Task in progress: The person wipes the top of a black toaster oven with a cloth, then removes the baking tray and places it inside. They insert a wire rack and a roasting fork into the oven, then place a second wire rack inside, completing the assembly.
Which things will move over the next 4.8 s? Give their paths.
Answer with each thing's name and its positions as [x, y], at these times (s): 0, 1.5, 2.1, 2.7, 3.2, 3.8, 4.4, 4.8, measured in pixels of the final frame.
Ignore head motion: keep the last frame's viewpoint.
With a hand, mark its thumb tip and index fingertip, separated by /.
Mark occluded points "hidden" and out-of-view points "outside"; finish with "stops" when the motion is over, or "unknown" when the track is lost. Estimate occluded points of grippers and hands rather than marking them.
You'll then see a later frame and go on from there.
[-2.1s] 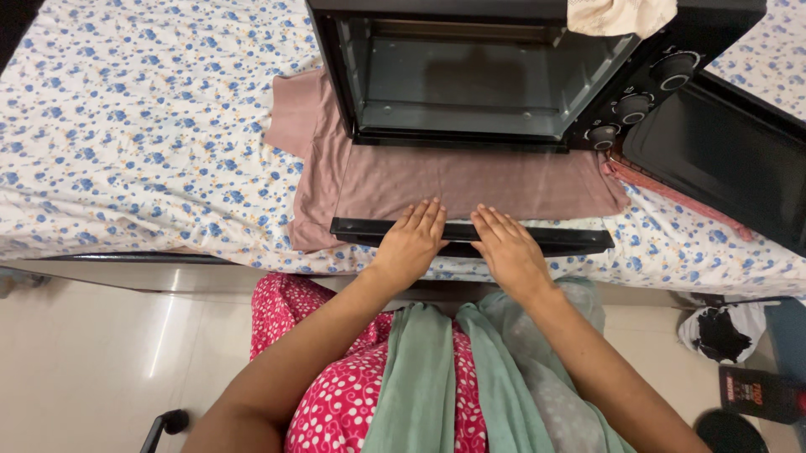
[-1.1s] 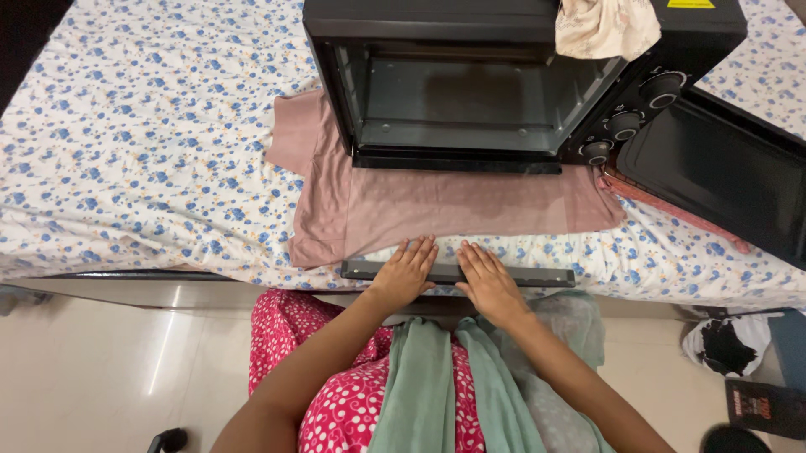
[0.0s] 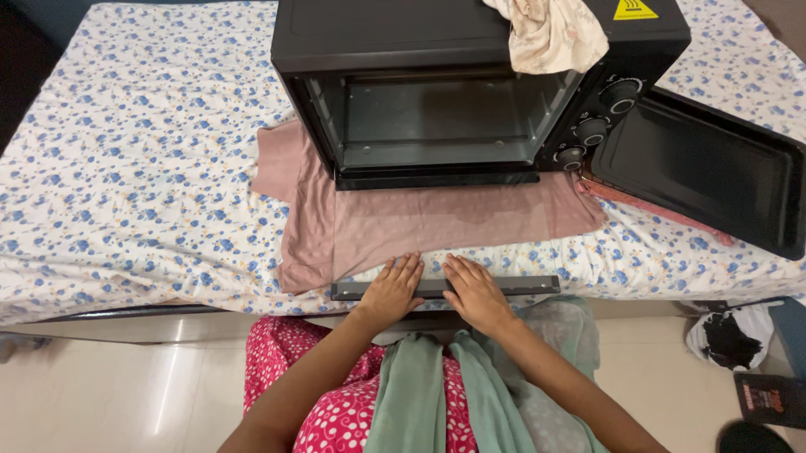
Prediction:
black baking tray: [699, 167] [699, 167] [699, 167] [697, 167] [696, 165] [690, 170] [693, 179] [699, 194]
left hand: [421, 303]/[420, 262] [562, 238]/[571, 205] [605, 212]/[616, 180] [610, 200]/[608, 164] [590, 217]/[606, 167] [583, 187]/[602, 167] [584, 212]/[601, 179] [583, 210]/[606, 189]
right hand: [446, 294]/[446, 264] [593, 253]/[607, 229] [686, 237]/[711, 216] [719, 231]/[747, 217] [723, 251]/[740, 220] [738, 263]/[739, 224] [754, 263]/[745, 233] [763, 285]/[752, 253]

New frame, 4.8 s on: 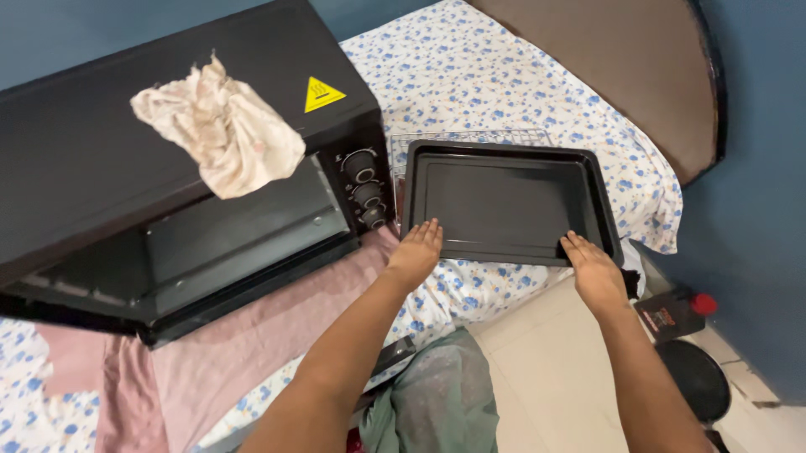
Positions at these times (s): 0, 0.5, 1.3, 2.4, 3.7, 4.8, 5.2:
black baking tray: [506, 204] [502, 246] [459, 308] [295, 352] [245, 332] [242, 328] [235, 330]
left hand: [427, 252]/[437, 226] [422, 294]/[430, 267] [382, 376]/[390, 338] [244, 452]/[243, 408] [203, 435]/[200, 393] [208, 417]/[201, 381] [201, 422]/[196, 384]
right hand: [585, 263]/[566, 238] [585, 308]/[567, 284] [566, 363]/[545, 338] [435, 367]/[403, 347] [384, 338]/[354, 321] [375, 329]/[352, 315] [373, 333]/[349, 320]

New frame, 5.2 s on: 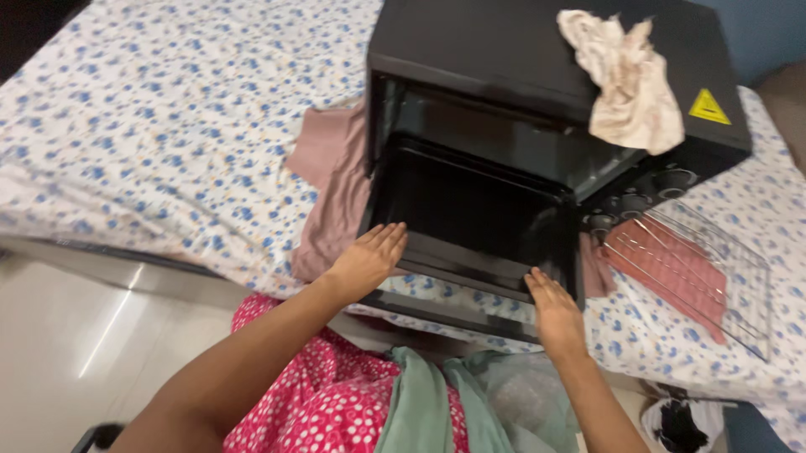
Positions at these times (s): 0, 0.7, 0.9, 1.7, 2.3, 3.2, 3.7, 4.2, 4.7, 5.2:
black baking tray: [474, 219] [478, 223] [478, 223] [479, 223] [489, 211] [488, 170] [490, 154] [489, 149] stops
left hand: [388, 261]/[402, 233] [383, 264]/[399, 238] [383, 265]/[398, 239] [383, 267]/[399, 240] [385, 252]/[404, 224] [397, 208]/[412, 185] [403, 189]/[414, 167] [406, 175]/[418, 154] [409, 165]/[417, 145] [415, 153]/[420, 134]
right hand: [542, 298]/[530, 275] [546, 305]/[533, 279] [544, 305]/[532, 281] [547, 307]/[535, 281] [559, 297]/[546, 267] [560, 250]/[547, 224] [555, 227]/[545, 207] [555, 209]/[545, 188] [555, 199]/[542, 177] [554, 187]/[544, 166]

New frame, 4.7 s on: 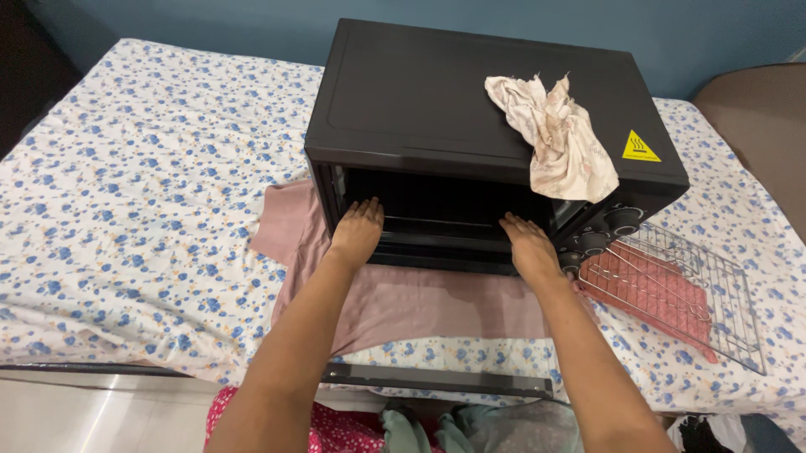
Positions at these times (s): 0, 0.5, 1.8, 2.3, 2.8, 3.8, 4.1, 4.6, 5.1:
black baking tray: [443, 199] [444, 196] [445, 194] [461, 201] stops
left hand: [372, 225]/[378, 205] [378, 211]/[380, 192] [381, 206]/[379, 181] [380, 211]/[378, 178] [402, 227]/[402, 191] [477, 263]/[477, 226] [495, 269]/[500, 233] [530, 282]/[540, 248] [560, 302]/[572, 270]
right hand: [520, 238]/[504, 219] [517, 226]/[504, 206] [510, 219]/[500, 196] [509, 223]/[509, 192] [508, 241]/[513, 206] [531, 272]/[543, 246] [547, 288]/[558, 259] [581, 307]/[591, 278] [611, 319]/[627, 294]

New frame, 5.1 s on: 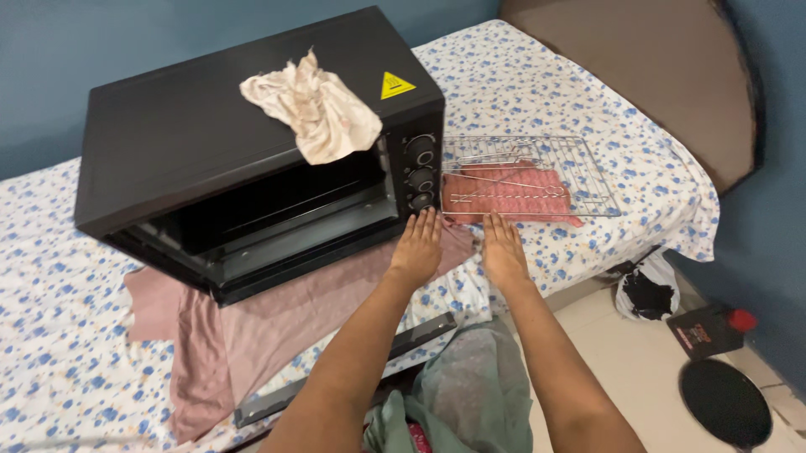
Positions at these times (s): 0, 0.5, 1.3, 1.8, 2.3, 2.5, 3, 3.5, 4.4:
metal wire rack: [524, 176] [524, 176] [515, 174] [518, 178] [523, 178] [524, 178] [528, 176] [536, 161] [543, 140]
metal wire roasting fork: [506, 177] [506, 177] [506, 177] [498, 174] [492, 158] [490, 157] [488, 159] [486, 153] [481, 143]
left hand: [438, 249]/[436, 217] [459, 245]/[459, 216] [467, 249]/[466, 208] [466, 241]/[466, 206] [464, 218]/[469, 194] [465, 216]/[469, 190] [465, 209]/[469, 186] [468, 199]/[471, 177] [461, 203]/[462, 178]
right hand: [486, 242]/[489, 214] [515, 234]/[517, 212] [522, 221]/[520, 199] [525, 216]/[522, 200] [528, 205]/[525, 192] [530, 203]/[526, 190] [531, 199]/[525, 192] [537, 179]/[531, 174] [528, 166]/[524, 161]

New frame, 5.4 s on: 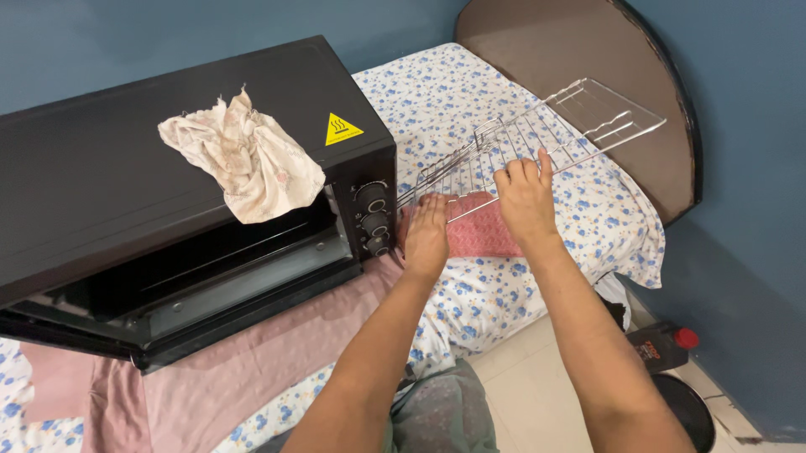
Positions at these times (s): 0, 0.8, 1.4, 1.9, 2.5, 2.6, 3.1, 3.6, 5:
metal wire rack: [526, 154] [529, 211] [518, 218] [498, 222] [489, 230] stops
metal wire roasting fork: [447, 169] [458, 196] [457, 197] [451, 198] [448, 201] [448, 201] [449, 200] [448, 200] [465, 209]
left hand: [437, 224]/[439, 196] [451, 244]/[455, 221] [448, 241]/[449, 219] [434, 246]/[437, 223] [431, 262]/[434, 240] [432, 269]/[432, 243] [437, 281]/[434, 252] [436, 283]/[432, 257] [456, 257]/[447, 237]
right hand: [505, 184]/[501, 180] [527, 228]/[521, 219] [526, 235]/[515, 222] [545, 245]/[533, 228] [526, 280]/[526, 248] [524, 282]/[525, 248] [521, 287]/[517, 254] [508, 295]/[513, 257] [510, 226]/[504, 209]

